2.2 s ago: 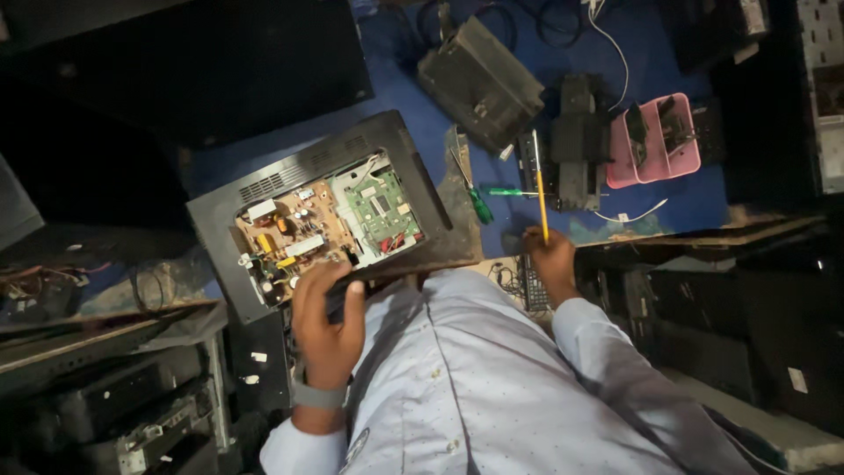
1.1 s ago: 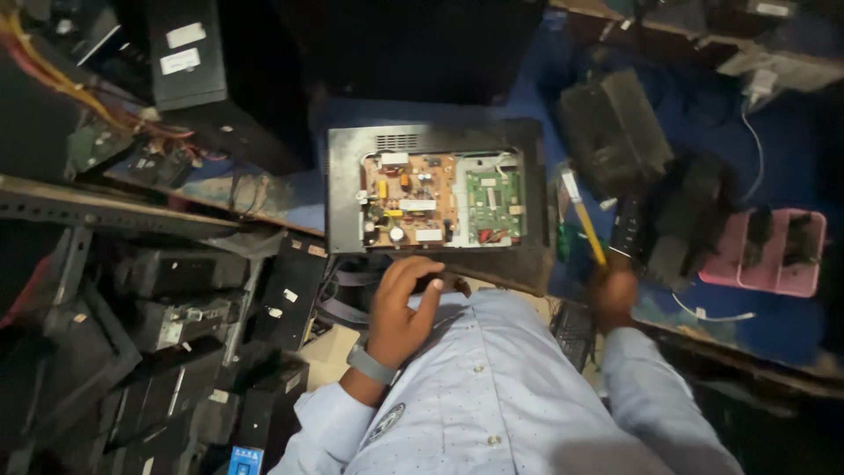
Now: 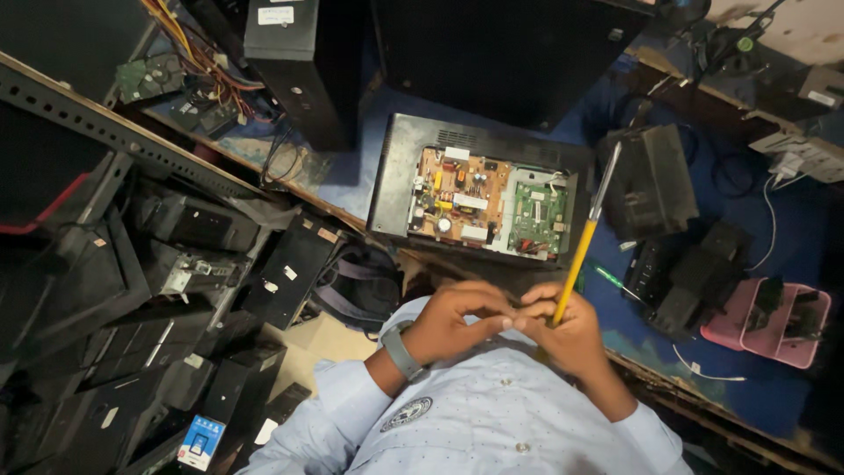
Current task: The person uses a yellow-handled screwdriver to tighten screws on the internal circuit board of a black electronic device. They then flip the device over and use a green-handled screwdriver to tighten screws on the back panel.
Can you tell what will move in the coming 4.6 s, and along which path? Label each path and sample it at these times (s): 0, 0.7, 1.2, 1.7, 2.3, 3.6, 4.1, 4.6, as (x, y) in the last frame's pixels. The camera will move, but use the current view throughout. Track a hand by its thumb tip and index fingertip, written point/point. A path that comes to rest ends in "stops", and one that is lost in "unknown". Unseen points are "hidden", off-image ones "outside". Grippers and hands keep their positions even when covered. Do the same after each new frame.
yellow-handled screwdriver: (578, 261) (510, 301) (509, 299) (507, 309) (500, 301) (614, 306) (585, 309) (571, 291)
left hand: (505, 325)/(507, 315) (427, 236)/(438, 228) (429, 236)/(438, 229) (430, 244)/(440, 241) (438, 244)/(445, 234) (374, 188)/(372, 178) (404, 185)/(403, 175) (403, 185)/(402, 175)
right hand: (519, 322)/(527, 298) (543, 328)/(531, 336) (541, 327)/(531, 334) (544, 332)/(526, 354) (534, 327)/(521, 352) (683, 347)/(718, 345) (661, 325)/(716, 366) (657, 329)/(683, 305)

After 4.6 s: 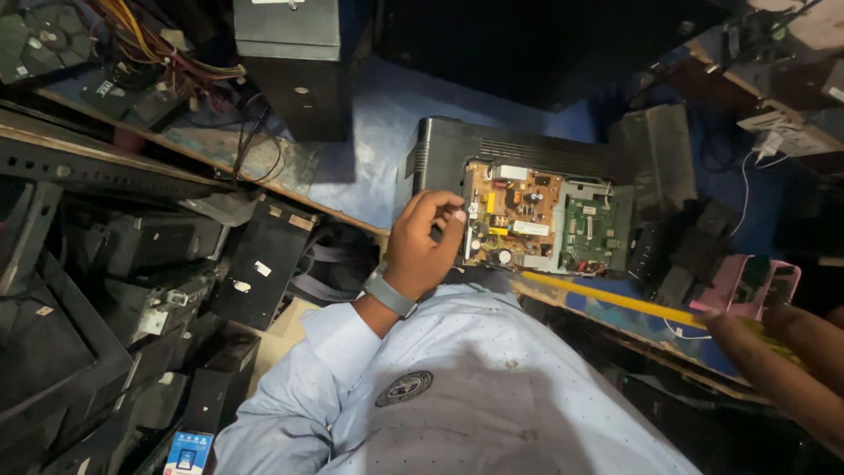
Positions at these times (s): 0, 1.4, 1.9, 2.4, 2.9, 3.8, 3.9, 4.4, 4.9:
yellow-handled screwdriver: (620, 301) (603, 303) (607, 280) (618, 270) (599, 259) (593, 252) (589, 250) (579, 249) (570, 248)
left hand: (461, 213)/(458, 201) (467, 220)/(467, 206) (551, 283)/(550, 264) (543, 289)/(551, 258) (537, 273)/(562, 247) (552, 272)/(548, 257) (545, 272)/(546, 250) (536, 267)/(543, 250) (534, 272)/(541, 246)
right hand: (719, 345)/(736, 316) (708, 386)/(675, 330) (628, 279)/(659, 233) (685, 323)/(707, 247) (669, 295)/(680, 219) (563, 279)/(603, 241) (588, 297)/(603, 244) (552, 292)/(551, 268) (543, 296)/(546, 263)

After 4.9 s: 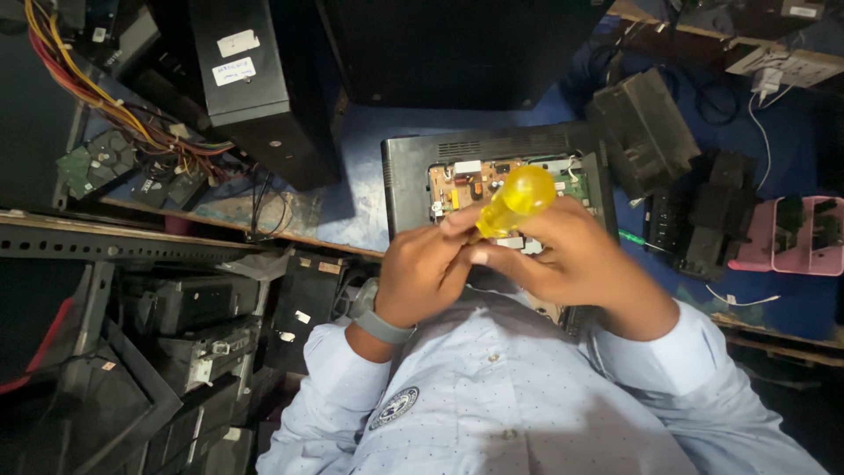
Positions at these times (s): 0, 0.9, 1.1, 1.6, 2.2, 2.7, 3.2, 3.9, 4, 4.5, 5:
yellow-handled screwdriver: (498, 218) (513, 236) (511, 229) (533, 243) (670, 308) (664, 267) (629, 239) (629, 210) (624, 206) (608, 200) (607, 198)
black electronic device with circuit boards: (485, 193) (485, 193) (485, 193) (485, 193) (485, 193) (485, 193) (512, 188) (527, 187) (531, 187) (533, 187) (536, 177)
long green-handled screwdriver: (642, 241) (642, 241) (642, 241) (642, 241) (642, 241) (642, 241) (642, 241) (642, 241) (642, 241) (668, 220) (694, 210)
left hand: (481, 249)/(480, 224) (482, 256)/(483, 249) (481, 256)/(481, 246) (482, 261)/(486, 242) (545, 267)/(569, 256) (529, 213)/(533, 195) (436, 206)/(422, 192) (443, 209)/(434, 194) (444, 208)/(434, 193) (447, 210)/(436, 196) (441, 207)/(431, 192)
right hand: (478, 265)/(469, 234) (498, 259)/(502, 211) (491, 254)/(499, 208) (516, 263)/(525, 212) (739, 402)/(697, 317) (666, 317)/(662, 322) (623, 265)/(625, 268) (617, 235)/(616, 222) (615, 232)/(617, 220) (606, 234)/(611, 225) (583, 252)/(608, 226)

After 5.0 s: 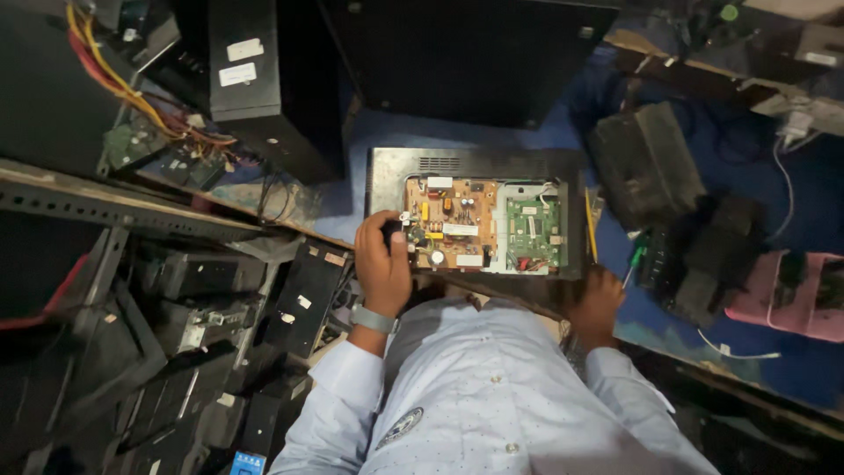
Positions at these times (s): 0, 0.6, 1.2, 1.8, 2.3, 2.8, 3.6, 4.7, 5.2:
yellow-handled screwdriver: (591, 237) (589, 274) stops
black electronic device with circuit boards: (477, 218) (473, 232) (473, 215) (472, 221) (425, 229) stops
black vented back cover: (645, 168) (645, 168) (645, 168) (643, 168) (657, 176) (630, 226) (504, 207) (503, 213) (502, 217)
left hand: (398, 232)/(395, 216) (411, 232)/(405, 196) (406, 229)/(407, 187) (369, 220)/(364, 196) (361, 216)/(359, 195) (457, 269)/(451, 212) (413, 260)/(394, 223) (378, 186)/(395, 148) (394, 187)/(397, 160)
right hand: (564, 288)/(592, 265) (596, 277)/(599, 272) (621, 236)/(633, 231) (626, 219)/(633, 219) (659, 237)/(666, 238) (651, 315)/(659, 321) (690, 220)/(626, 177) (590, 174)/(571, 174) (572, 182)/(570, 160)

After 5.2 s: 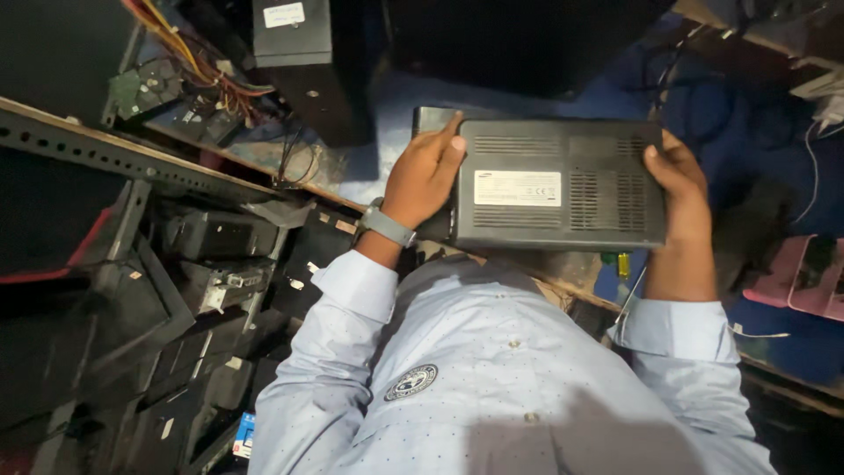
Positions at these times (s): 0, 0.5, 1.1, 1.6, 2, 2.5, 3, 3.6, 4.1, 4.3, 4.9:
black electronic device with circuit boards: (514, 178) (514, 178) (514, 178) (481, 171) (484, 172) (487, 175) (482, 174) stops
black vented back cover: (559, 183) (553, 192) (548, 183) (543, 179) (551, 179) (542, 180) (544, 178) (540, 181) (542, 179) (543, 177) (551, 176)
left hand: (463, 140)/(461, 112) (457, 146)/(465, 116) (450, 216)/(446, 190) (457, 234)/(444, 200) (456, 228)/(418, 185) (460, 234)/(406, 175) (460, 235)/(415, 171) (463, 247)/(428, 178) (466, 245)/(410, 164) (469, 243)/(414, 166) (472, 243)/(441, 173)
right hand: (650, 149)/(643, 125) (642, 167)/(655, 140) (652, 151)/(653, 128) (651, 140)/(662, 118) (669, 135)/(663, 138) (657, 139)/(650, 128) (672, 145)/(668, 178) (651, 156)/(659, 167) (663, 152)/(658, 190) (668, 151)/(662, 188) (676, 155)/(675, 170)

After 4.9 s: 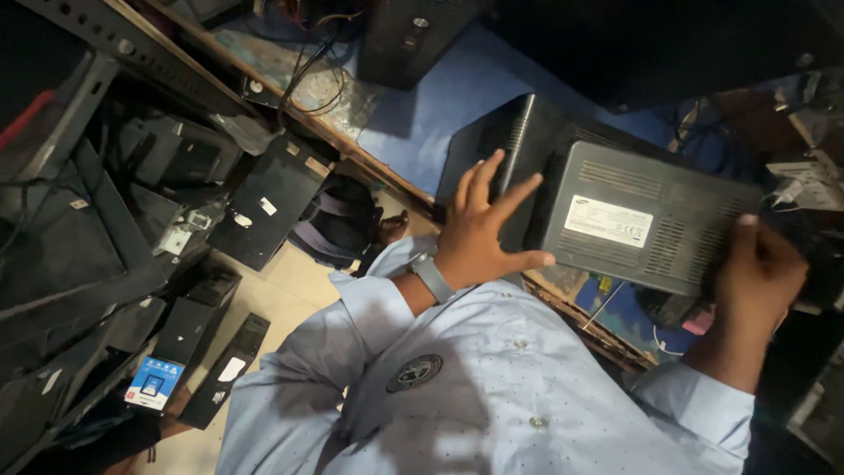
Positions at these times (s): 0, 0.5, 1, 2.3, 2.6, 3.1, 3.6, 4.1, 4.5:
black electronic device with circuit boards: (600, 205) (593, 200) (608, 212) (667, 217) (669, 223) (623, 212) (627, 210) (680, 227) (684, 236)
black vented back cover: (646, 219) (629, 218) (623, 229) (624, 213) (626, 217) (583, 209) (643, 226) (648, 232) (652, 238)
left hand: (549, 264)/(537, 180) (544, 254)/(544, 190) (533, 250)/(539, 188) (530, 227)/(521, 188) (529, 227)/(520, 186) (534, 233)/(526, 171) (543, 235)/(530, 171) (542, 239)/(528, 174) (594, 207)/(579, 148)
right hand: (748, 228)/(735, 240) (713, 232)/(717, 215) (704, 246)/(700, 223) (683, 299)/(686, 288) (685, 302)/(686, 293) (737, 301)/(754, 279) (748, 278)/(757, 234) (772, 263)/(792, 231) (714, 255)/(742, 213)

